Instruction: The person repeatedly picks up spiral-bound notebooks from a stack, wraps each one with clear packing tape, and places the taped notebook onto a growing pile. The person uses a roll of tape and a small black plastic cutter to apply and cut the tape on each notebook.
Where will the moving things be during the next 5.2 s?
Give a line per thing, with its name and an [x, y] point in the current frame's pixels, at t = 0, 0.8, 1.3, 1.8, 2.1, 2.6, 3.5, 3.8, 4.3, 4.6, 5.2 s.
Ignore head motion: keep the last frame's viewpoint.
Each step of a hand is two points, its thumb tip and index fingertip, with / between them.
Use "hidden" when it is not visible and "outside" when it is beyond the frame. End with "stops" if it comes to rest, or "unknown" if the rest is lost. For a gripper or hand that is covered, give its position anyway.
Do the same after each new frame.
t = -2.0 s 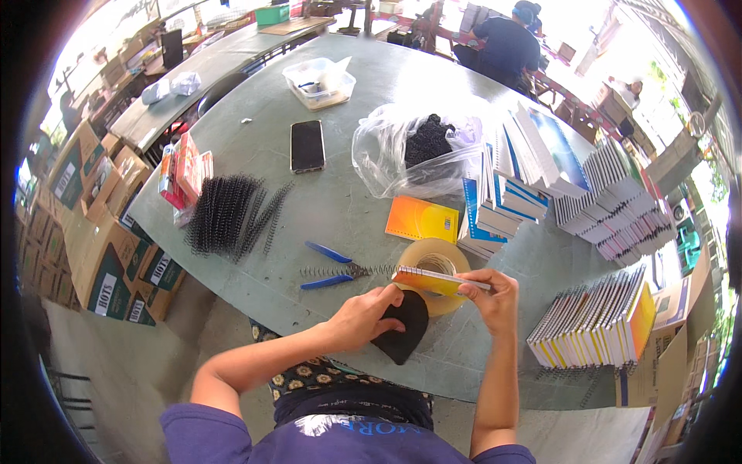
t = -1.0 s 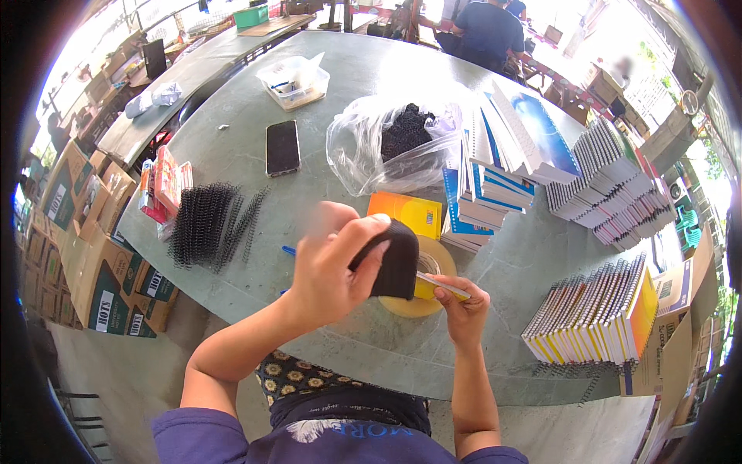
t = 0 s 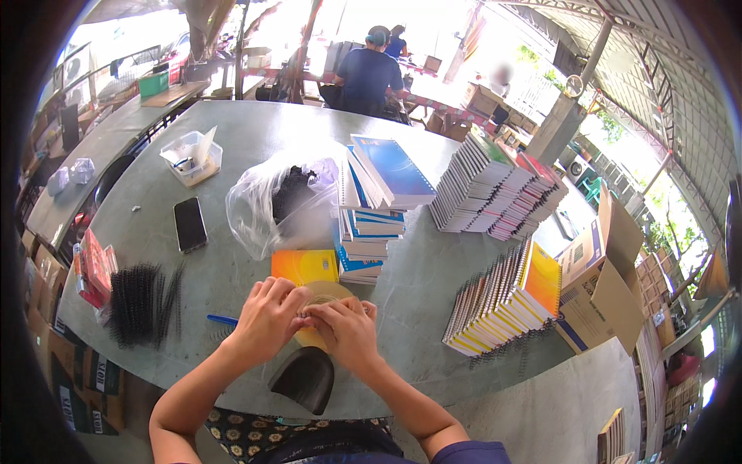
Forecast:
black curved rubber pad: [304, 378] [307, 380] [310, 345] [318, 351] [312, 316] [325, 316] [325, 386] stops
yellow-orange notebook: [313, 328] [317, 327] [332, 321] [334, 327] [346, 329] [356, 328] [342, 331] [348, 333] [320, 316] [317, 315] [365, 324]
black spiral coil: [261, 322] [277, 323] [263, 305] [283, 313] hidden hidden [342, 322] [357, 328] [313, 309] [315, 307] [369, 306]
left hand: [306, 315]/[303, 302] [302, 376]/[298, 349] [296, 333]/[303, 317] [305, 329]/[311, 315] [307, 316]/[308, 300] [327, 326]/[334, 311] [337, 327]/[335, 312] [354, 333]/[348, 318] [373, 342]/[375, 329] [367, 342]/[375, 332] [341, 319]/[329, 262]
right hand: [315, 320]/[313, 309] [319, 320]/[318, 312] [340, 322]/[340, 311] [339, 328]/[337, 318] [340, 337]/[332, 320] [340, 333]/[331, 316] [360, 331]/[357, 317] [362, 336]/[363, 326] [367, 336]/[369, 332] [367, 338]/[367, 331] [395, 334]/[392, 325]

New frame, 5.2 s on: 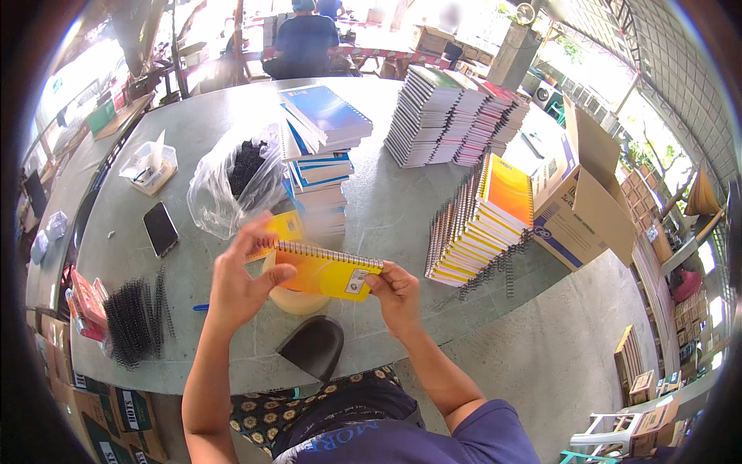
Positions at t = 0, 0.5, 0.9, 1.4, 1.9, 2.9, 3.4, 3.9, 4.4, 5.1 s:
black curved rubber pad: [313, 347] [313, 347] [313, 347] [313, 347] [313, 347] [313, 347] [313, 347] [328, 353] [240, 276] [261, 251]
yellow-orange notebook: [326, 273] [509, 180] [513, 180] [511, 185] stops
yellow-orange notebook: [282, 227] [282, 227] [282, 227] [259, 234] [285, 276] [281, 279] [290, 272] [282, 283] [291, 272] [312, 268]
black spiral coil: [328, 254] [491, 174] [494, 175] hidden hidden hidden hidden hidden [493, 177] [493, 177]
black spiral coil: hidden hidden hidden hidden hidden [240, 283] [227, 283] [217, 282] hidden hidden
left hand: [300, 273]/[276, 219] [322, 285]/[318, 263] [260, 250]/[260, 245] [244, 255]/[244, 241] [176, 294]/[167, 295] [259, 287]/[252, 281] [277, 278]/[267, 275] [328, 340]/[328, 317] [240, 284]/[234, 262] [247, 245]/[233, 223]
right hand: [366, 278]/[361, 269] [493, 215]/[499, 194] [505, 213]/[508, 198] [346, 253]/[334, 237] [297, 272]/[288, 265] [287, 275]/[283, 271] [288, 261]/[292, 249] [289, 266]/[281, 253] [306, 277]/[294, 262] [309, 285]/[297, 267]

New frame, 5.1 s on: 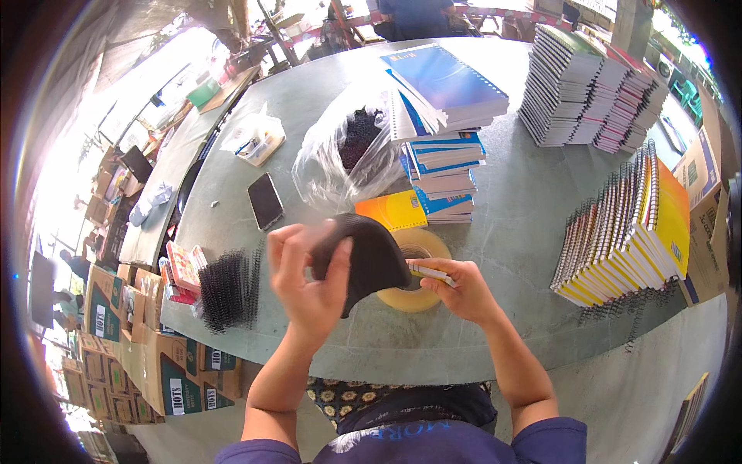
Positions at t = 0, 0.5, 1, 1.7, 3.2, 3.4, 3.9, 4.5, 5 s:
black curved rubber pad: [364, 258] [409, 348] [400, 347] stops
yellow-orange notebook: [427, 274] [399, 265] [392, 263] [433, 254] [663, 200] stops
yellow-orange notebook: [392, 210] [392, 210] [392, 210] [392, 210] [376, 245] [398, 249] [397, 263] [415, 267] [414, 269]
black spiral coil: hidden [389, 256] [375, 254] [441, 232] [645, 192] stops
black spiral coil: hidden hidden hidden hidden hidden hidden [284, 274] [342, 287] [347, 282]
left hand: [349, 245]/[332, 221] [408, 330]/[413, 312] [432, 275]/[447, 255] [374, 248]/[374, 228] [350, 266]/[359, 249] [281, 241]/[277, 239] [263, 261]/[260, 248] [360, 281]/[356, 267] [360, 278]/[354, 268]
right hand: [422, 284]/[412, 262] [420, 277]/[413, 259] [436, 276]/[433, 268] [453, 257]/[437, 248] [375, 256]/[367, 234] [411, 257]/[407, 253] [392, 266]/[391, 254] [386, 265]/[383, 259] [378, 268]/[382, 264]

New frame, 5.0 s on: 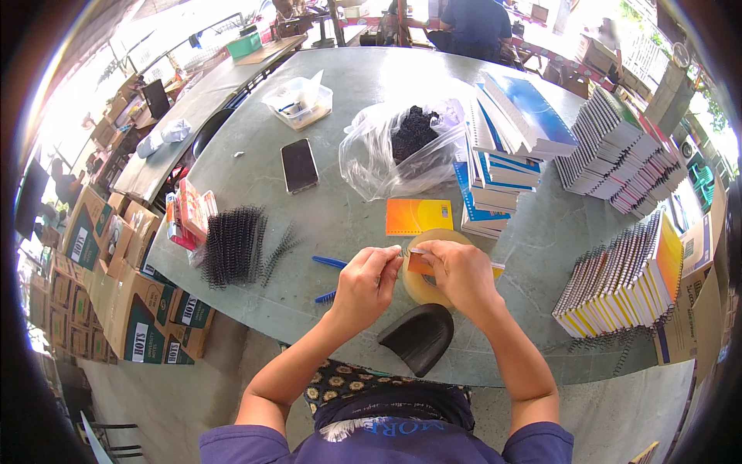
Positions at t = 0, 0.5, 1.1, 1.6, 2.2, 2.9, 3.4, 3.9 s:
black curved rubber pad: [419, 338] [419, 338] [419, 338] [426, 340] [418, 299] [436, 277] [424, 341] [424, 341]
yellow-orange notebook: [448, 266] [446, 266] [443, 268] [445, 272] [446, 272] [462, 273] [442, 272] [444, 271]
black spiral coil: [388, 262] [383, 267] [376, 270] [369, 257] [381, 259] [398, 259] [410, 260] [416, 257]
left hand: [402, 261]/[399, 250] [401, 265]/[399, 253] [385, 265]/[382, 252] [423, 331]/[430, 306] [407, 287]/[422, 271] [427, 269]/[432, 251] [423, 274]/[430, 259] [438, 271]/[434, 257]
right hand: [422, 255]/[423, 253] [422, 256]/[421, 253] [417, 265]/[428, 258] [458, 275]/[457, 265] [454, 274]/[450, 260] [457, 281]/[452, 260] [451, 280]/[446, 261] [452, 277]/[447, 258]

